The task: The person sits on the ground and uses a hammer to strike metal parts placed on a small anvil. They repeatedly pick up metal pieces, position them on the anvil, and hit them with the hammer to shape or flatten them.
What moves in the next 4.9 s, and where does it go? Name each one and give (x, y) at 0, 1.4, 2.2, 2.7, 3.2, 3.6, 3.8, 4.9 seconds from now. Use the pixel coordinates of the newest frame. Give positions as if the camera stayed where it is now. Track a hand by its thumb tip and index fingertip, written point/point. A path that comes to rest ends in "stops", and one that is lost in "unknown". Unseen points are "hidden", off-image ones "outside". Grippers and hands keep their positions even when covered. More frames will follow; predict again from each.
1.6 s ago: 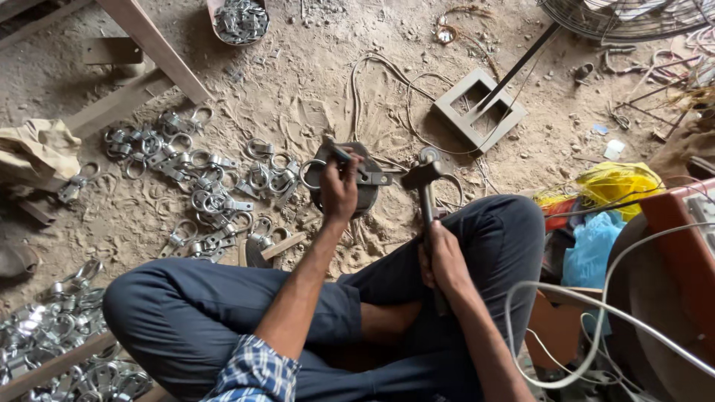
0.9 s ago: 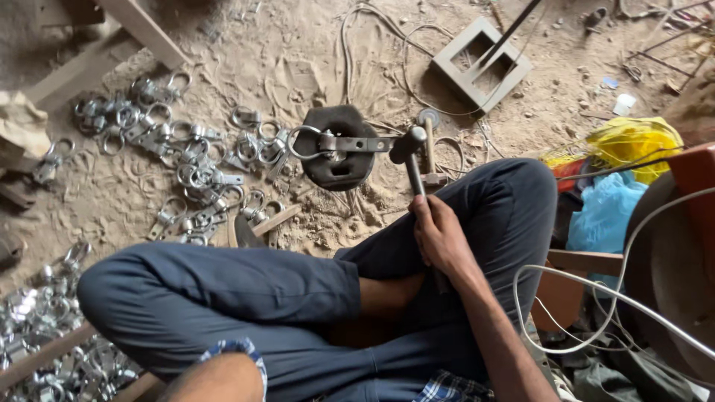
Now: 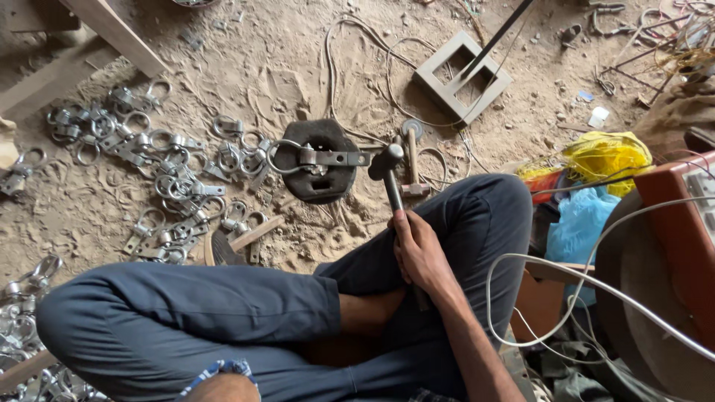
hammer: (394, 197) (392, 191) (391, 194) (393, 193) (398, 191) (396, 192) (394, 191) (337, 173)
dark steel chisel: hidden (257, 164) (247, 162) (271, 151) (264, 155) (255, 146) (256, 146) (263, 146)
metal strap bracket with ring: (318, 157) (318, 157) (318, 157) (314, 151) (315, 152) (311, 151) (311, 150) (303, 150)
left hand: (399, 276)/(417, 289) (275, 187)/(265, 183) (273, 183)/(258, 177) (273, 171)/(273, 144) (274, 161)/(269, 159) (268, 156)/(258, 149) (269, 156)/(261, 154) (276, 155)/(264, 160)
right hand: (397, 210)/(389, 229) (385, 210)/(388, 225) (383, 211)/(387, 226) (386, 209)/(391, 228) (391, 208)/(393, 226) (390, 209)/(393, 227) (388, 208)/(392, 227) (346, 196)/(341, 211)

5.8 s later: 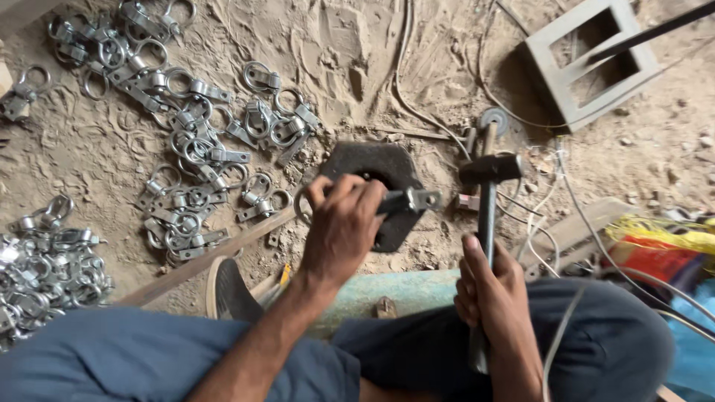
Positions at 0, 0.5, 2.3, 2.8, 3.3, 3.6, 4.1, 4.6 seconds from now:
hammer: (487, 223) (486, 218) (468, 272) (467, 272) (497, 260) (498, 259) (508, 255) (512, 245)
dark steel chisel: (391, 202) (398, 233) hidden hidden hidden (378, 148) (385, 157) (410, 177)
metal strap bracket with ring: (374, 201) (387, 216) hidden hidden hidden (394, 126) (384, 153) (380, 168)
left hand: (387, 212)/(383, 200) (382, 214)/(383, 216) unknown
right hand: (468, 239)/(467, 257) (471, 239)/(460, 248) (481, 226)/(478, 240) (478, 225)/(472, 241) (482, 245)/(479, 265) (483, 245)/(479, 263) (492, 245)/(489, 265) (494, 243)/(487, 260)

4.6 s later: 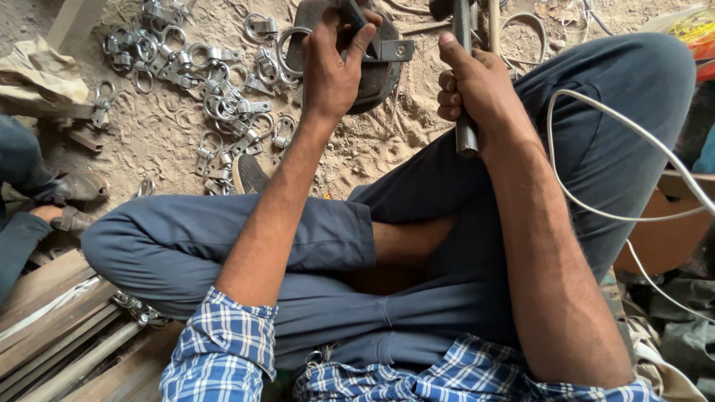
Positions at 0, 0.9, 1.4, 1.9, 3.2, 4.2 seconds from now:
hammer: (463, 33) (458, 38) (467, 36) (441, 31) (512, 89) (516, 90)
dark steel chisel: (353, 15) (369, 21) (374, 13) (372, 46) (265, 21) (305, 97)
metal strap bracket with ring: (352, 51) (342, 62) (342, 62) (342, 62) (353, 60) (357, 70)
left hand: (373, 30)/(371, 16) (385, 33)/(384, 13) (384, 29)/(387, 12) (380, 52)/(370, 29) (288, 39)/(277, 22) (288, 69)/(290, 75)
right hand: (444, 38)/(449, 65) (452, 40)/(440, 64) (466, 43)/(451, 66) (448, 77)/(443, 91) (515, 112)/(497, 140) (514, 111)/(500, 141)

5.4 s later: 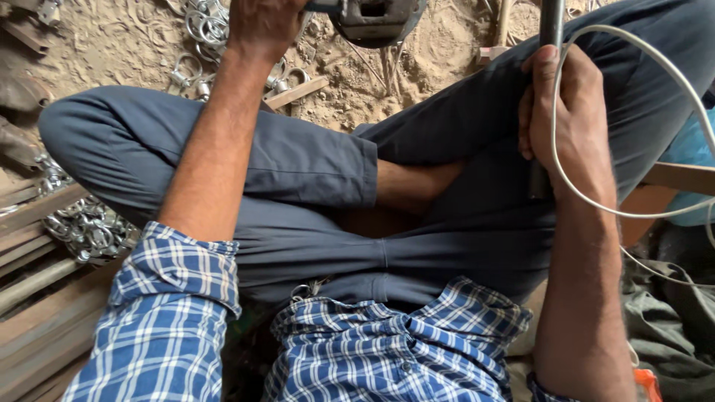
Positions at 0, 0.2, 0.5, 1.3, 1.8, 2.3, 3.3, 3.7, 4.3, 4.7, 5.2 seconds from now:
hammer: (550, 39) (551, 31) (551, 28) (552, 19) (505, 20) outside outside outside outside outside outside
right hand: (548, 43)/(527, 81) (548, 43)/(526, 84) (547, 41)/(526, 82) (546, 33)/(528, 80) (500, 46)/(492, 86) (377, 27)/(383, 45) outside/(466, 28) outside/(454, 26) (409, 31)/(409, 41) outside/(436, 25) (456, 1)/(439, 31)

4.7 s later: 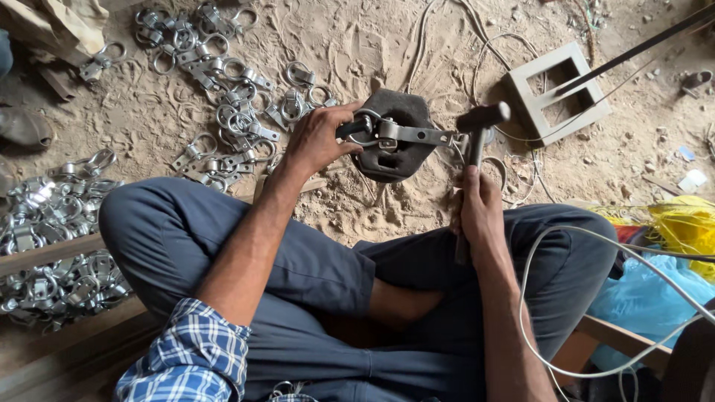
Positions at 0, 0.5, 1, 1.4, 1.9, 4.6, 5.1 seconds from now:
hammer: (474, 160) (471, 163) (473, 163) (490, 143) (502, 109) hidden hidden
dark steel chisel: (352, 127) (356, 115) (347, 96) (438, 183) (455, 147) hidden hidden
metal strap bracket with ring: (395, 132) (400, 129) (399, 129) (399, 129) (400, 137) hidden (425, 122)
left hand: (360, 148)/(355, 129) (362, 131)/(360, 104) (361, 106)/(359, 95) (445, 190)/(449, 181) (410, 144)/(410, 126) (421, 124)/(421, 124) (414, 117)/(435, 110)
right hand: (472, 169)/(454, 184) (469, 171)/(452, 184) (470, 168)/(454, 182) (473, 166)/(463, 173) (484, 138)/(480, 148) (527, 130)/(519, 136) unknown

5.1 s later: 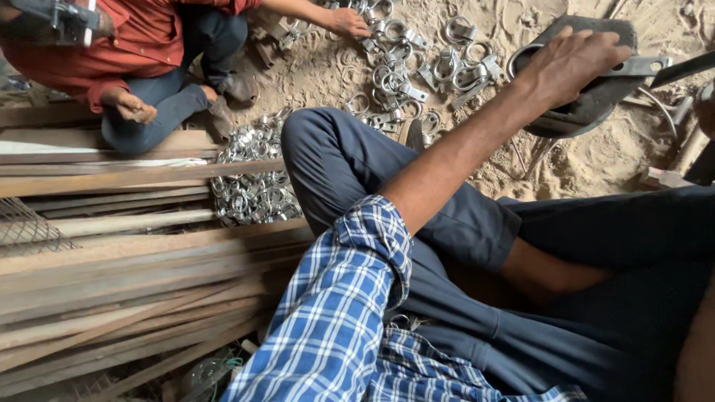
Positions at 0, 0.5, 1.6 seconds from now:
metal strap bracket with ring: (603, 66) (678, 73) (611, 60)
left hand: (588, 64)/(622, 50) (658, 60)/(670, 56) (599, 55)/(603, 56)

